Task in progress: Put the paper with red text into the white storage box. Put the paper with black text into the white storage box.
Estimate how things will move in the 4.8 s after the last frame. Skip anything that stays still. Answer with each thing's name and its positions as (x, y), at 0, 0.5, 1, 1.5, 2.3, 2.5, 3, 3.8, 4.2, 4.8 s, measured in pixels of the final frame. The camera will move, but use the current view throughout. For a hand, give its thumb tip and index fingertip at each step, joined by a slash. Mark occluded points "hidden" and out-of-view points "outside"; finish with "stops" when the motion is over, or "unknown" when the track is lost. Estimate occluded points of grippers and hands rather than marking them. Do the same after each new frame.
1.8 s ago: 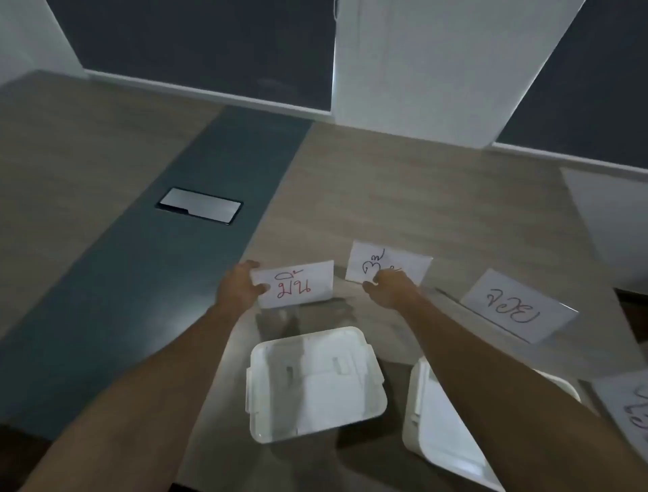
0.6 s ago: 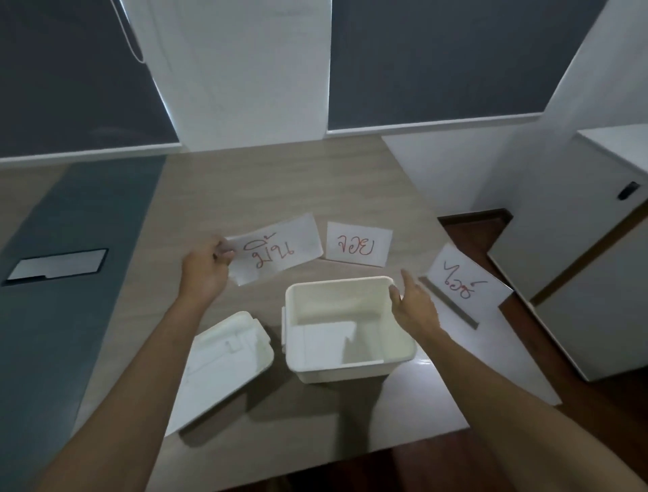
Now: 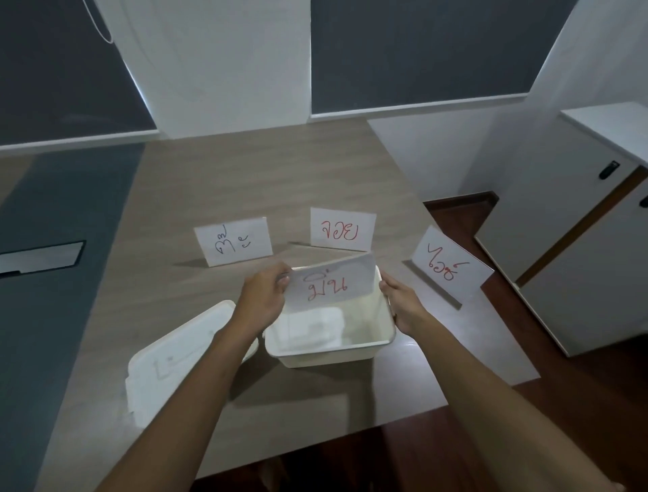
white card with red text: (329, 283) (339, 335) (337, 343) (339, 345) (312, 323) (312, 323) (312, 323) (312, 323) hidden hidden
white card with black text: (234, 240) (234, 240) (234, 240) (234, 240) (234, 240) (234, 240) (240, 239) (307, 273) (321, 309) (336, 322)
white storage box: (329, 321) (329, 309) (329, 312) (328, 311) (321, 301) (317, 299) (311, 300) (308, 304) (305, 291) (318, 293)
left hand: (284, 278)/(293, 274) (301, 324)/(312, 321) (289, 334)/(307, 342) (315, 347)/(323, 343) (237, 232)/(227, 225) (222, 232)/(206, 216) (216, 232)/(215, 230) (275, 264)/(277, 259) (290, 300)/(299, 301) (304, 309)/(300, 325)
right hand: (381, 283)/(371, 270) (380, 282)/(370, 268) (381, 282)/(371, 268) (380, 279)/(370, 266) (362, 263)/(353, 252) (357, 261)/(348, 247) (352, 257)/(345, 244) (347, 255)/(340, 245) (350, 257)/(340, 246) (369, 263)/(360, 250)

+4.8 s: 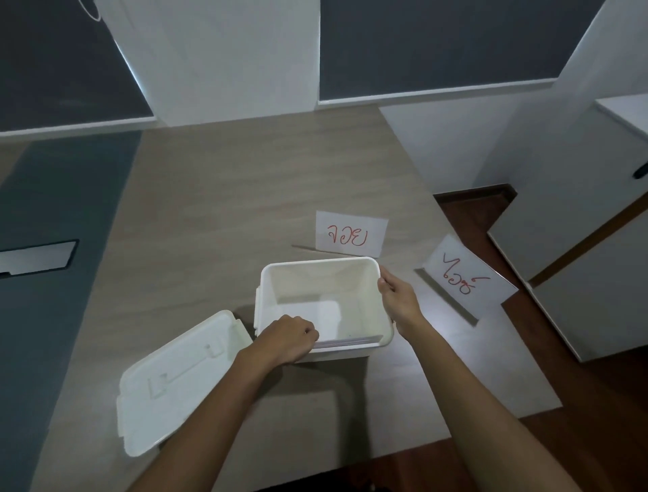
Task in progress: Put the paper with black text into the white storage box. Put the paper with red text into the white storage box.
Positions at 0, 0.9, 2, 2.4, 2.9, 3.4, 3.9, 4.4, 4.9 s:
white card with black text: (342, 343) (374, 350) (374, 350) (374, 350) hidden hidden hidden hidden hidden
white card with red text: (350, 234) (350, 234) (369, 208) (389, 257) (387, 334) (388, 349) (377, 345) stops
white storage box: (324, 306) (369, 316) (373, 317) (372, 316) (373, 310) (372, 314) (373, 314) (377, 315) (378, 315)
left hand: (308, 331)/(303, 347) (357, 252)/(352, 239) (346, 190)/(346, 192) (354, 238)/(355, 235) (363, 311)/(364, 313) (365, 338)/(359, 344) (361, 311)/(360, 313) (321, 288)/(314, 272) (319, 288)/(318, 280)
right hand: (381, 279)/(371, 263) (442, 296)/(435, 286) (438, 294)/(433, 284) (438, 294)/(434, 282) (438, 295)/(433, 283) (438, 294)/(433, 283) (437, 295)/(433, 284) (460, 276)/(479, 262) (488, 285)/(492, 280)

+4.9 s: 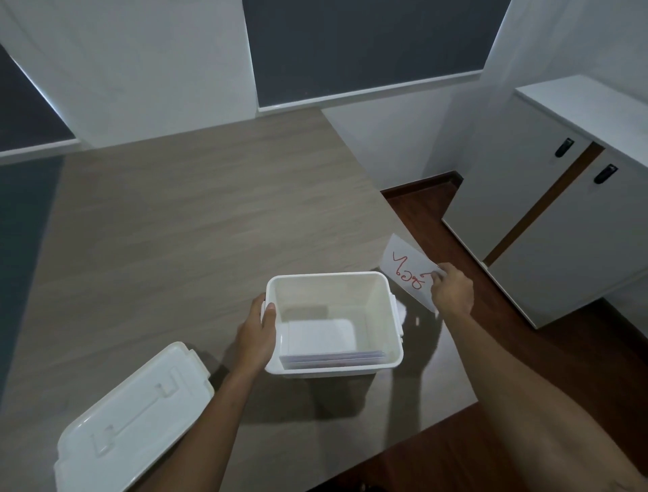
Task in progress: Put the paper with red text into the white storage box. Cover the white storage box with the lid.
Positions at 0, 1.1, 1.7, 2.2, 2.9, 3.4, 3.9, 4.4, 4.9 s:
white card with red text: (414, 273) (332, 323) (324, 349) (323, 356) (316, 349) hidden hidden hidden hidden
white storage box lid: (134, 421) (134, 421) (134, 421) (134, 421) (134, 421) (126, 446) (89, 461) (79, 424) (94, 282)
left hand: (269, 305)/(268, 297) (265, 304)/(269, 294) (265, 304)/(270, 294) (265, 304)/(270, 295) (260, 304)/(260, 291) (130, 393)/(116, 393) (60, 467)/(37, 478) (47, 439)/(66, 452) (79, 288)/(96, 294)
right hand: (434, 276)/(438, 270) (360, 316)/(357, 307) (350, 336)/(342, 339) (332, 347)/(342, 352) (319, 333)/(326, 337) (236, 334)/(241, 328) (177, 383)/(197, 356) (178, 351)/(189, 343) (237, 236)/(242, 234)

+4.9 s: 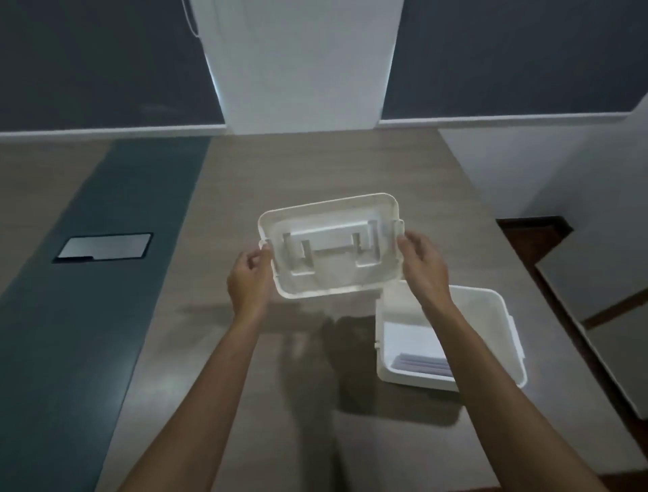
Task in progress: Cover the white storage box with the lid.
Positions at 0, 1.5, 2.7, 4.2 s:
white storage box lid: (331, 246) (467, 334) (454, 333) (397, 304)
white storage box: (454, 338) (454, 338) (445, 385) (393, 354)
left hand: (263, 247)/(266, 255) (418, 382)/(386, 319) (398, 336)/(393, 334) (339, 312)/(330, 307)
right hand: (403, 235)/(399, 234) (520, 389)/(515, 315) (507, 344)/(504, 343) (446, 299)/(453, 291)

